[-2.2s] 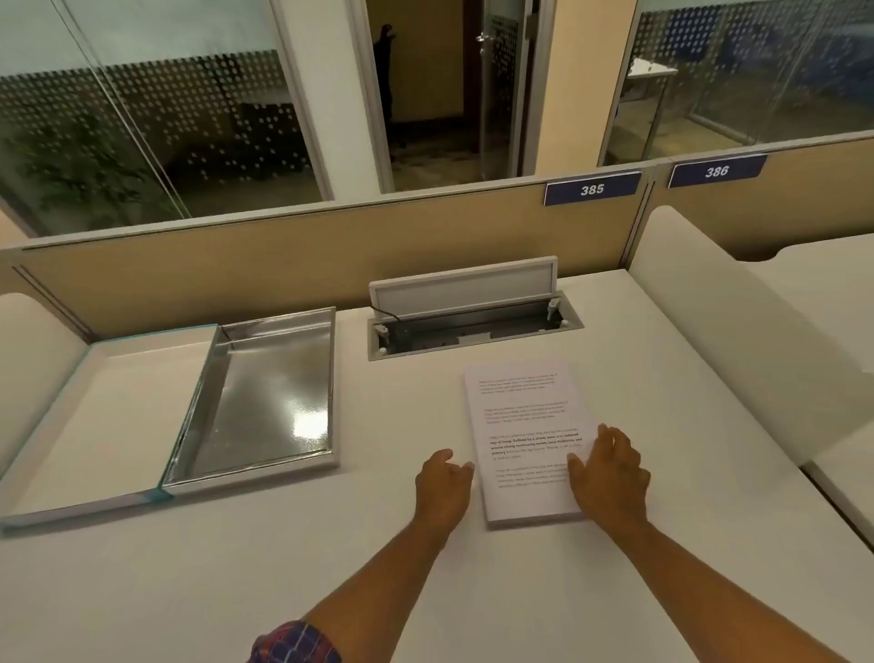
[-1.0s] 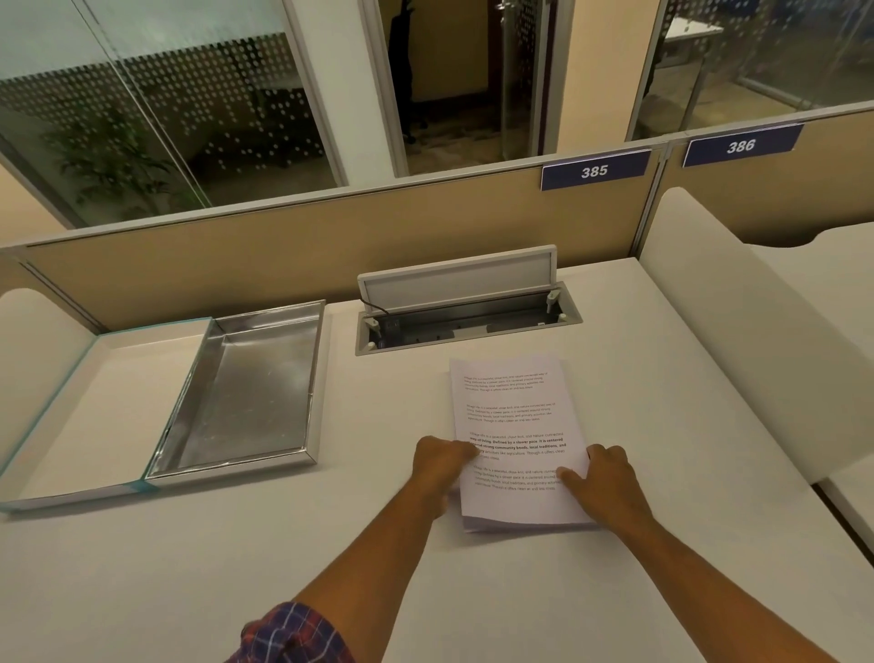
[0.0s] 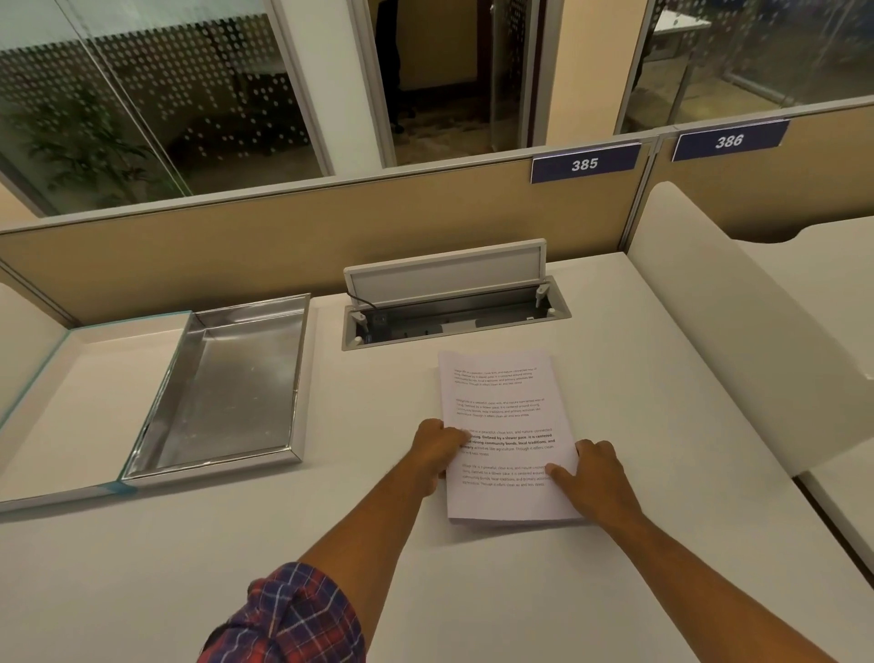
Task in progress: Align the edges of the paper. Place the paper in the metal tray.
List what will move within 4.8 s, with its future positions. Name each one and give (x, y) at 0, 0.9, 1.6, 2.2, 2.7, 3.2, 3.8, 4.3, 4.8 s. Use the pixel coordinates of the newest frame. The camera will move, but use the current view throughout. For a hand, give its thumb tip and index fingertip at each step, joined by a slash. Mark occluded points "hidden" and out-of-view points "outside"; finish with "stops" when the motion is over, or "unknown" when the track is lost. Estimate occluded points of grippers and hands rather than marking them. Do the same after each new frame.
stack of printed paper: (508, 435) (444, 424) (366, 440) (347, 450) (336, 458) (332, 460) (369, 436) (276, 426) (221, 373)
left hand: (468, 437)/(469, 432) (378, 435)/(382, 414) (315, 469)/(299, 440) (284, 443)/(256, 417) (268, 439)/(271, 413) (267, 412)/(268, 396) (298, 468)/(309, 450) (211, 437)/(226, 422) (174, 383)/(186, 380)
right hand: (547, 466)/(575, 460) (497, 411)/(489, 405) (423, 441)/(421, 422) (418, 443)/(418, 422) (398, 440)/(413, 413) (399, 417)/(406, 395) (430, 466)/(418, 460) (334, 428)/(333, 431) (267, 363)/(276, 371)

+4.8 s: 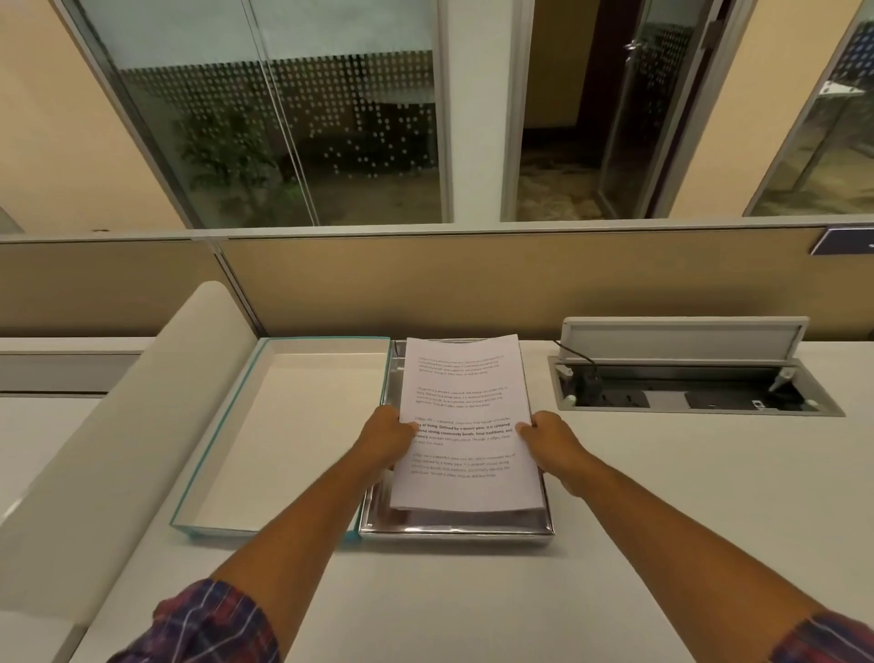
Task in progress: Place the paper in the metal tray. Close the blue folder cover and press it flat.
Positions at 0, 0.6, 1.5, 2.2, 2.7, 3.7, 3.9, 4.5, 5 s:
blue and white folder cover: (294, 432) (294, 432) (294, 432) (294, 432) (300, 398) (432, 399) (445, 399) (455, 408) (457, 421)
left hand: (413, 426)/(416, 421) (411, 429)/(404, 424) (297, 483)/(268, 464) (270, 514)/(223, 512) (314, 493)/(251, 471) (444, 514)/(405, 455) (350, 463)/(355, 469) (366, 471)/(370, 470) (366, 495)/(365, 500)
right hand: (518, 421)/(518, 429) (497, 428)/(506, 430) (448, 521)/(475, 484) (446, 523)/(477, 482) (450, 529)/(478, 484) (490, 437)/(515, 429) (507, 445)/(528, 441) (539, 464)/(542, 479) (542, 491)/(545, 518)

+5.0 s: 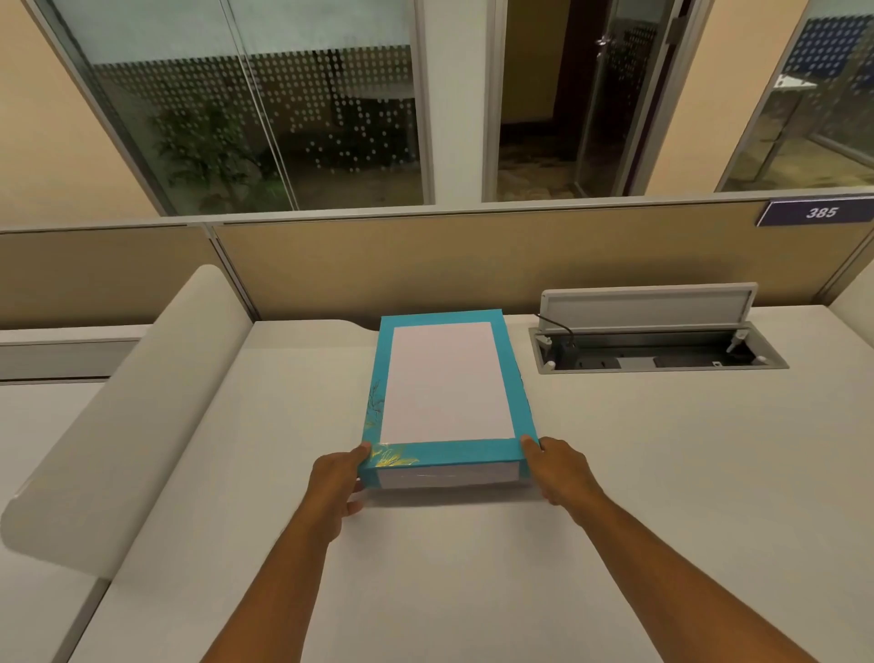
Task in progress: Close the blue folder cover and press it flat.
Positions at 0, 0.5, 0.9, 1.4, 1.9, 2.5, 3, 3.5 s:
left hand: (367, 447)/(366, 454) (371, 457)/(370, 468) (388, 415)/(360, 398) (428, 354)/(400, 334) (432, 355)/(402, 332) (425, 405)/(392, 375) (426, 407)/(392, 379) (443, 430)/(410, 396)
right hand: (524, 434)/(528, 459) (523, 444)/(529, 472) (511, 435)/(533, 429) (457, 432)/(481, 397) (457, 438)/(481, 410) (465, 353)/(481, 328) (464, 361)/(481, 335) (487, 420)/(503, 381)

